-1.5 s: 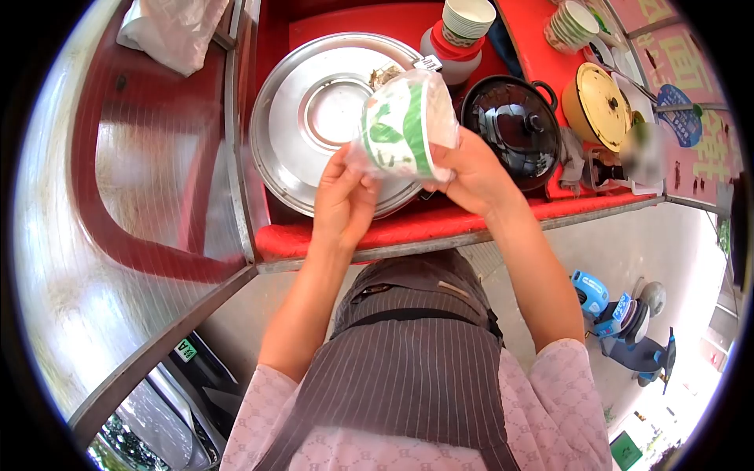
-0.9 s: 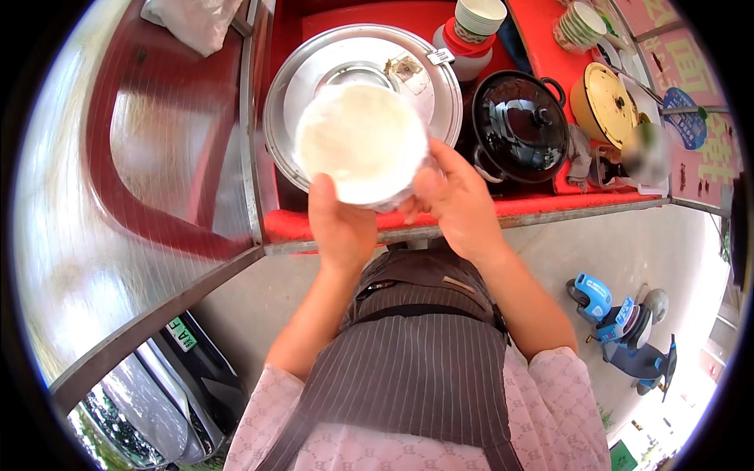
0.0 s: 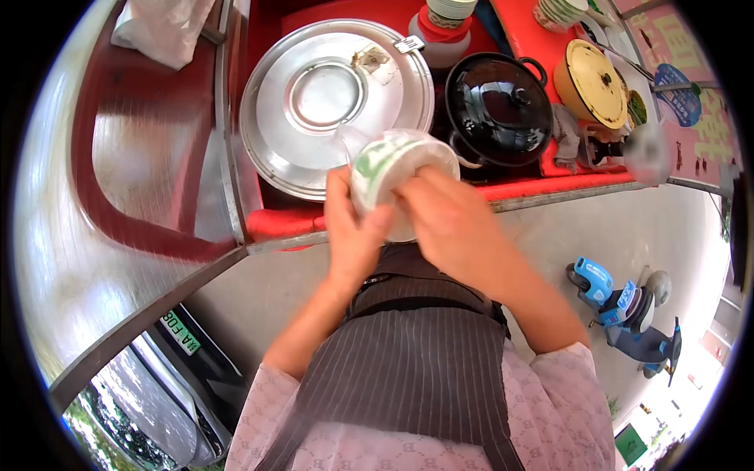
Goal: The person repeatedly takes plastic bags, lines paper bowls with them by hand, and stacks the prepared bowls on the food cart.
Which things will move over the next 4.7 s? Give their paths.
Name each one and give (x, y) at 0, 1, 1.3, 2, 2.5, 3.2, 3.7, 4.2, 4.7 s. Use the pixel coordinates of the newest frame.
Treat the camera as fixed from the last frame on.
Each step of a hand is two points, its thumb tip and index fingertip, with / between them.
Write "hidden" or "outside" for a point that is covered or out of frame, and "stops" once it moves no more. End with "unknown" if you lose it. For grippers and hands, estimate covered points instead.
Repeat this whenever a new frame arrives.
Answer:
green-patterned paper bowl: (403, 179) (447, 103) (491, 63) outside stops
clear plastic bag: (399, 175) (448, 104) (488, 64) outside stops
green-patterned paper bowl: (451, 6) (451, 6) (451, 6) (451, 6) (451, 6) outside outside (331, 91) (331, 91)
clear plastic bag: hidden hidden hidden hidden hidden (147, 21) (295, 66) (356, 218) (301, 307)
left hand: (385, 208)/(366, 171) (436, 89)/(431, 72) (520, 72)/(460, 52) (473, 73)/(443, 60) outside (169, 35)/(162, 36) (314, 107)/(308, 113) (317, 219)/(331, 205) (250, 321)/(260, 301)
right hand: (409, 209)/(402, 191) (531, 76)/(521, 67) (533, 52)/(525, 32) outside outside outside/(480, 1) outside (381, 178)/(361, 174) (322, 289)/(326, 281)

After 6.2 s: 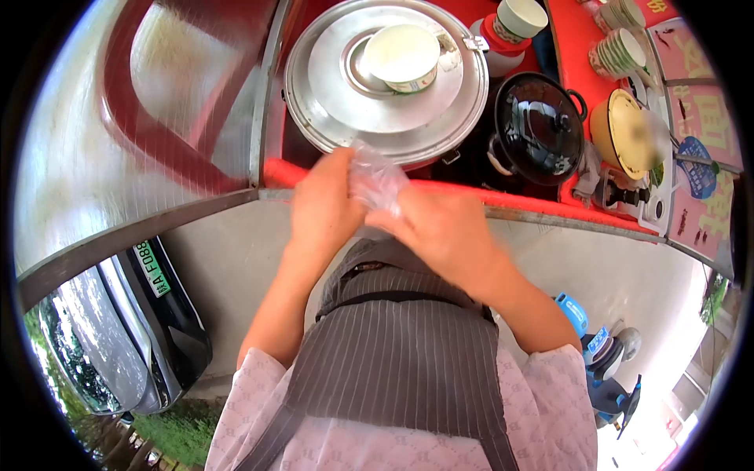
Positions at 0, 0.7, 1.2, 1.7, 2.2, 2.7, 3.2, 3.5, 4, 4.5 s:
green-patterned paper bowl: (401, 58) (401, 58) (407, 61) (424, 69) (376, 99) (400, 195) (441, 166) (444, 142) (594, 66) (634, 47)
clear plastic bag: (377, 180) (381, 51) (399, 63) (422, 75) (375, 102) (407, 197) (437, 163) (440, 144) (592, 65) (635, 47)
left hand: (357, 188)/(353, 152) (336, 73)/(358, 38) (368, 76)/(379, 52) (383, 100)/(383, 81) (360, 137)/(348, 100) (326, 151)/(395, 147) (425, 184)/(407, 162) (420, 140)/(415, 122) (574, 118)/(513, 68) (517, 107)/(498, 91)
right hand: (384, 212)/(414, 211) (424, 43)/(397, 15) (433, 61)/(427, 25) (438, 76)/(428, 66) (406, 121)/(402, 100) (421, 154)/(419, 136) (418, 185)/(413, 161) (497, 151)/(484, 124) (607, 86)/(616, 60) (646, 62)/(644, 42)

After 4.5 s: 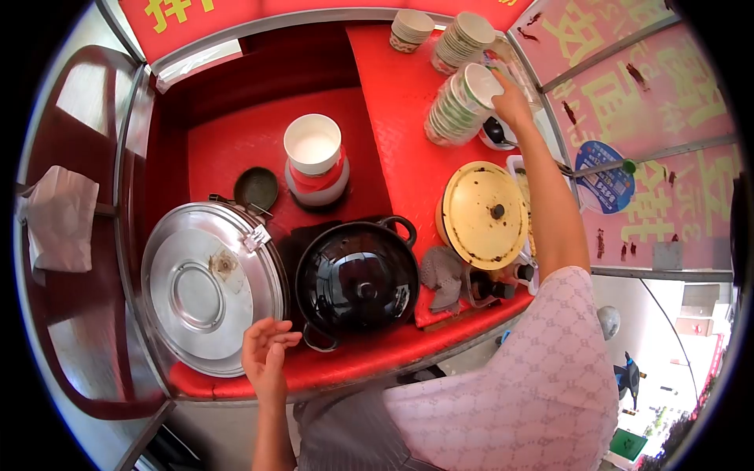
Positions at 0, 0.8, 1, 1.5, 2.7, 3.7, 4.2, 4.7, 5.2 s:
green-patterned paper bowl: (312, 142) (312, 142) (312, 143) (330, 130) (190, 304) stops
clear plastic bag: hidden (50, 228) (49, 237) (95, 260) (213, 392) (221, 393) (223, 402) (188, 379) (176, 301)
left hand: (278, 343)/(268, 318) (74, 235)/(74, 235) (65, 252)/(63, 250) (132, 295)/(130, 298) (182, 400)/(191, 388) (207, 397)/(207, 391) (200, 392)/(195, 384) (165, 384)/(165, 357) (168, 324)/(152, 290)
right hand: (498, 98)/(492, 69) (377, 95)/(389, 99) (326, 124)/(352, 125) (344, 118)/(362, 123) (235, 392)/(234, 384) (237, 383)/(250, 386) (245, 422)/(260, 418) (225, 380)/(199, 376) (187, 292)/(162, 263)

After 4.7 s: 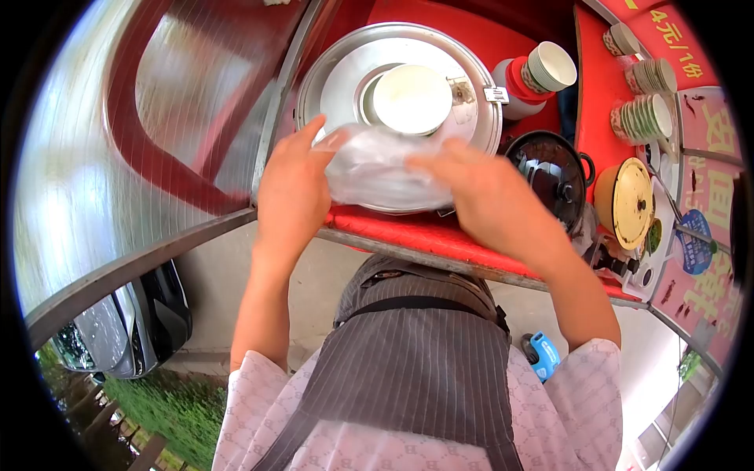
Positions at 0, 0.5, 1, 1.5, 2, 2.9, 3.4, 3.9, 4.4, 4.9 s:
green-patterned paper bowl: (412, 100) (412, 100) (430, 105) (446, 142) (434, 178) (511, 215) (563, 169) (665, 113) (658, 115) (672, 119)
clear plastic bag: (379, 167) (402, 85) (424, 109) (445, 145) (439, 182) (505, 214) (559, 169) (665, 113) (659, 115) (672, 119)
left hand: (309, 167)/(347, 130) (358, 105)/(370, 61) (390, 136)/(394, 106) (389, 167)/(383, 147) (366, 159)/(434, 139) (504, 225)/(476, 195) (559, 190)/(510, 135) (524, 179)/(495, 146) (438, 78)/(444, 74) outside
right hand: (459, 186)/(419, 165) (426, 84)/(417, 42) (442, 111)/(444, 87) (457, 149)/(458, 127) (487, 191)/(487, 150) (494, 239)/(486, 216) (578, 177)/(594, 145) (671, 127)/(680, 108) (670, 130)/(670, 109) (634, 84)/(637, 96)

